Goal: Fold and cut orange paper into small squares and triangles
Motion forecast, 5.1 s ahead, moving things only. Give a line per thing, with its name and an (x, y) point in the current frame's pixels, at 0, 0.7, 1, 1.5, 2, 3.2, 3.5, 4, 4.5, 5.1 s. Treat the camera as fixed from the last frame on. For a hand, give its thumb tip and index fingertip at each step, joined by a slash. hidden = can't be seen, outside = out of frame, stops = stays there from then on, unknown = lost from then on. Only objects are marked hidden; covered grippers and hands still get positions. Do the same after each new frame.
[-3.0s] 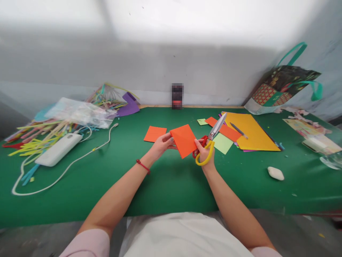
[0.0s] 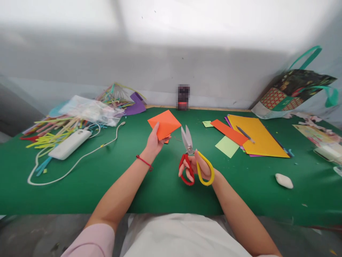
orange paper sheet: (165, 124) (166, 125) (165, 125) (165, 125) (166, 124) (173, 128) stops
left hand: (159, 123)/(164, 122) (158, 122)/(165, 122) (158, 123)/(165, 122) (158, 123)/(165, 122) (160, 124)/(166, 124) (176, 131)/(175, 129) (176, 130)/(174, 128) stops
right hand: (195, 149)/(190, 166) (195, 150)/(184, 173) (196, 150)/(183, 174) (195, 151)/(183, 173) (196, 149)/(184, 172) (204, 146)/(191, 164) stops

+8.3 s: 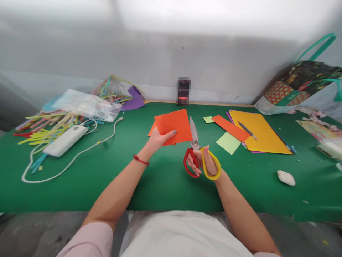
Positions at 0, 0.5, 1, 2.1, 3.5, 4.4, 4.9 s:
scissors with red and yellow handles: (197, 147) (197, 147) (197, 147) (200, 149) (212, 159) (217, 161) (229, 166)
orange paper sheet: (174, 127) (174, 127) (173, 127) (175, 134) (179, 142) (178, 143) (168, 122)
left hand: (178, 132)/(176, 129) (178, 132)/(175, 129) (178, 132)/(175, 129) (177, 139)/(174, 137) (179, 145)/(179, 139) (178, 148)/(178, 143) (171, 129)/(173, 124)
right hand: (208, 145)/(193, 163) (206, 144)/(195, 161) (208, 144)/(195, 162) (213, 143)/(197, 165) (225, 151)/(211, 176) (233, 153)/(219, 180) (244, 164)/(229, 185)

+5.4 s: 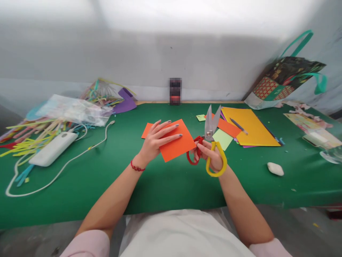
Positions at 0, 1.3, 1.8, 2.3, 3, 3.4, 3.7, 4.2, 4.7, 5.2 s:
scissors with red and yellow handles: (208, 141) (187, 140) (195, 144) (211, 140) (197, 142) (182, 135) (179, 139) (184, 136) stops
orange paper sheet: (176, 140) (176, 134) (178, 135) (193, 128) (159, 112) (153, 81) (169, 96) (175, 101) (179, 103) (179, 104)
left hand: (170, 140)/(181, 137) (173, 133)/(165, 139) (171, 133)/(166, 141) (180, 139)/(180, 136) (156, 121)/(156, 122) (152, 96)/(153, 95) (160, 108)/(160, 111) (166, 111)/(167, 113) (169, 114)/(170, 115) (168, 114)/(168, 116)
right hand: (198, 144)/(195, 148) (182, 146)/(187, 142) (187, 144)/(192, 146) (196, 137)/(200, 140) (194, 138)/(188, 146) (179, 129)/(177, 141) (174, 138)/(175, 147) (181, 133)/(179, 144) stops

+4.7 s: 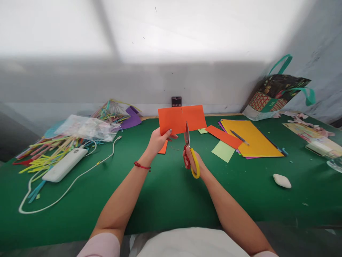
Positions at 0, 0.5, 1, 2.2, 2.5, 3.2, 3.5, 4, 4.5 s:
scissors with red and yellow handles: (189, 148) (188, 149) (189, 149) (190, 147) (196, 142) (206, 147) stops
orange paper sheet: (182, 119) (181, 120) (175, 120) (162, 122) (163, 131) (175, 138) (176, 139) (180, 146) (187, 149)
orange paper square: hidden hidden (194, 118) (165, 136) stops
left hand: (174, 129)/(174, 130) (172, 129)/(172, 131) (172, 130)/(170, 135) (164, 131)/(163, 133) (165, 140)/(165, 143) (176, 146)/(176, 152) (177, 147)/(177, 153) (176, 145)/(180, 154) (178, 150)/(180, 145)
right hand: (185, 146)/(184, 156) (185, 147)/(184, 157) (185, 146)/(186, 158) (183, 146)/(189, 157) (192, 146)/(197, 151) (209, 147)/(207, 148) (215, 138)/(211, 144) (186, 149)/(184, 150) (190, 148)/(187, 145)

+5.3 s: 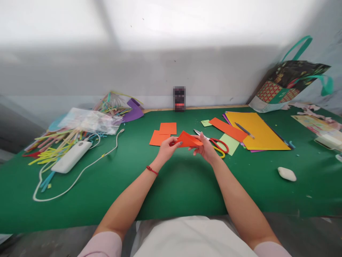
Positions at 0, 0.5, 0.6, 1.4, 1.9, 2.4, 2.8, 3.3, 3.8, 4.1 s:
orange paper sheet: (189, 141) (189, 140) (190, 139) (190, 140) (190, 140) (187, 144) (186, 146) stops
left hand: (182, 142)/(178, 146) (185, 142)/(182, 136) (184, 140)/(185, 140) (184, 141)/(184, 145) (185, 142)/(184, 146) (181, 140)/(181, 139) (182, 140)/(180, 142) (182, 140)/(180, 143) stops
right hand: (196, 134)/(187, 138) (187, 141)/(188, 140) (188, 141)/(189, 139) (189, 140)/(190, 140) (189, 141)/(191, 141) (187, 143)/(191, 144) (185, 146)/(189, 147) (185, 146)/(189, 147) (187, 142)/(190, 145) (188, 140)/(188, 143)

